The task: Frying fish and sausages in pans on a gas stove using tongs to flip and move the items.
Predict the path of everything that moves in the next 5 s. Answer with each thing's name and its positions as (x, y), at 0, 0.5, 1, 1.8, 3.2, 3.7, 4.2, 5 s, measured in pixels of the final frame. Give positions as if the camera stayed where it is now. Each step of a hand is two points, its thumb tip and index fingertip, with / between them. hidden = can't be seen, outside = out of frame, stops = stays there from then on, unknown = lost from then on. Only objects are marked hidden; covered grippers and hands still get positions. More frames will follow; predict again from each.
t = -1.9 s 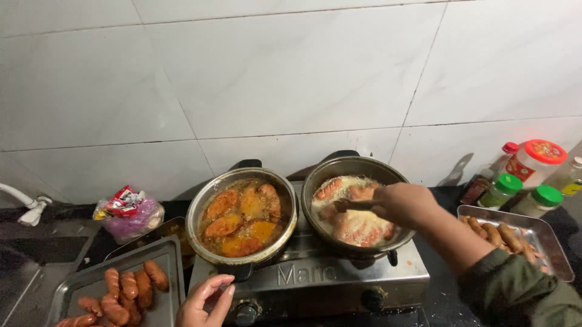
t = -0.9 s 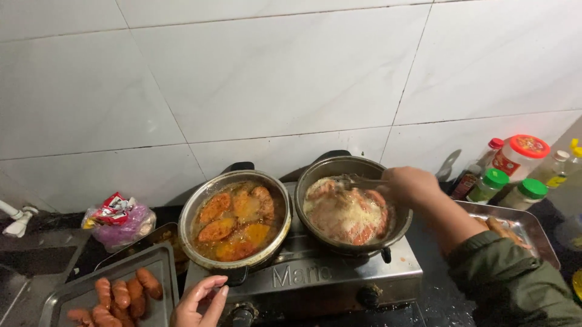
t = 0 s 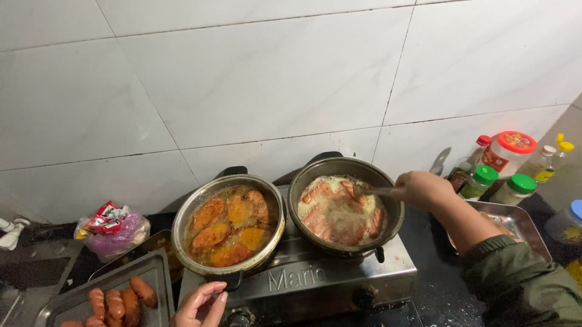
metal tongs: (380, 191) (387, 203) (377, 192) (367, 196) (356, 212) (345, 208) (331, 206) (343, 202)
left hand: (226, 293)/(227, 284) (227, 294)/(228, 285) (225, 293)/(226, 287) (218, 297)/(220, 289) (219, 307)/(221, 300) outside/(210, 318) outside/(205, 317) outside/(215, 316)
right hand: (389, 191)/(398, 194) (398, 202)/(415, 203) (390, 196)/(400, 193) (378, 202)/(386, 201) (370, 224)/(372, 215) (359, 217)/(356, 200) (345, 211)/(342, 203) (351, 209)/(359, 209)

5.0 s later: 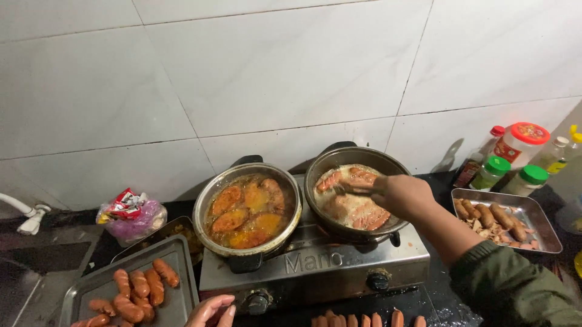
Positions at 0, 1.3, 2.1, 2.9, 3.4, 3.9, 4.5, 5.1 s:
metal tongs: (360, 189) (389, 186) (387, 204) (387, 197) (423, 221) (449, 227) (385, 205) (261, 203)
left hand: (235, 305)/(237, 296) (238, 303)/(240, 294) (235, 303)/(237, 295) (240, 301)/(241, 293) (250, 302)/(252, 296) (248, 303)/(250, 297) (247, 296)/(250, 285) (246, 270)/(254, 280)
right hand: (369, 194)/(376, 195) (400, 193)/(408, 191) (398, 209)/(405, 206) (394, 207)/(406, 196) (444, 243)/(420, 240) (462, 254)/(442, 253) (392, 249)/(380, 236) (277, 213)/(280, 207)

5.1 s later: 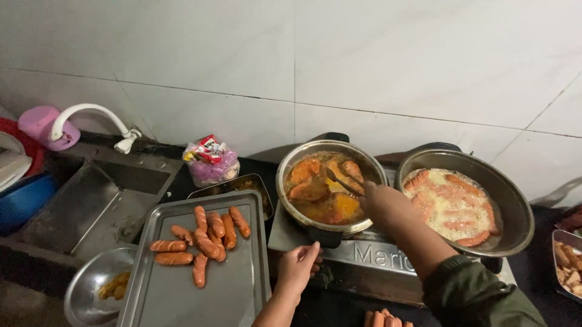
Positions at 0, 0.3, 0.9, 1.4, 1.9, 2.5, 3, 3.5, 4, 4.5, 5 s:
metal tongs: (349, 183) (341, 182) (332, 197) (355, 198) (337, 212) (334, 195) (336, 177) (364, 170) (373, 179) stops
right hand: (365, 198)/(366, 192) (361, 192)/(357, 192) (346, 207)/(346, 200) (368, 207)/(369, 206) (353, 218)/(360, 221) (346, 200)/(350, 201) (345, 181)/(348, 184) (369, 178)/(374, 176) (383, 186)/(387, 191) (373, 183)/(378, 186) (373, 186)/(384, 188)

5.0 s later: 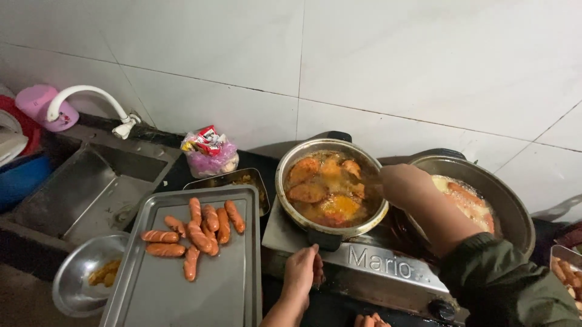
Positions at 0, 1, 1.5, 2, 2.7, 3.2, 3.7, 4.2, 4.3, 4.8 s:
metal tongs: (373, 183) (351, 192) (357, 197) (341, 209) (324, 192) (447, 223) (507, 231) (496, 221) (505, 219) (483, 217)
batch of scored pink sausages: (464, 202) (464, 202) (464, 202) (464, 202) (464, 202) (464, 202) (468, 216) (453, 213) (457, 213) (468, 216)
left hand: (316, 244)/(320, 262) (315, 244)/(319, 262) (315, 244)/(320, 261) (315, 244)/(323, 260) (315, 244)/(321, 261) (288, 255)/(293, 272) (263, 248)/(271, 260) (233, 221)/(241, 230) (225, 214)/(232, 222) (248, 247)/(261, 256)
right hand: (372, 189)/(383, 191) (362, 196)/(376, 198) (352, 202)/(383, 201) (351, 211)/(370, 207) (333, 196)/(347, 196) (474, 267)/(474, 244) (537, 253)/(525, 233) (519, 230)/(518, 230) (525, 229)/(525, 226) (506, 236)/(505, 224)

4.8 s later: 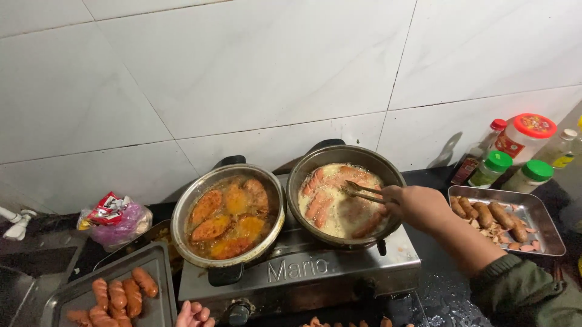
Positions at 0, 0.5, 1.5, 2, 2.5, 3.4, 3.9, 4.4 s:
metal tongs: (367, 193) (365, 200) (330, 202) (333, 188) (355, 189) (369, 195) (345, 191) (360, 208)
left hand: (184, 301)/(200, 305) (74, 317)/(114, 310) (188, 303)/(202, 307) (185, 306)/(198, 312) (188, 302)/(200, 309) (190, 303)/(202, 310) (188, 303)/(199, 311) (194, 299)/(207, 306)
right hand: (386, 204)/(386, 192) (382, 211)/(385, 203) (364, 201)/(352, 193) (352, 195)/(347, 188) (377, 199)/(374, 189) (385, 207)/(389, 195) (357, 199)/(361, 190) (378, 212)/(385, 212)

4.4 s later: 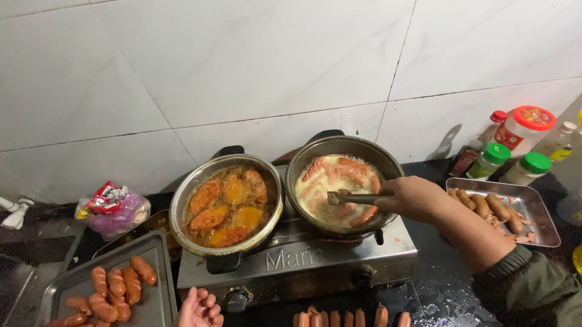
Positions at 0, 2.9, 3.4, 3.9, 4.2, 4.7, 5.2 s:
metal tongs: (359, 198) (368, 169) (365, 182) (362, 177) (332, 179) (342, 183) (342, 183)
right hand: (377, 202)/(384, 203) (383, 180)/(389, 172) (379, 189)/(383, 182) (375, 184)/(382, 182) (345, 186)/(348, 178) (353, 190)/(359, 181) (356, 195)/(362, 185)

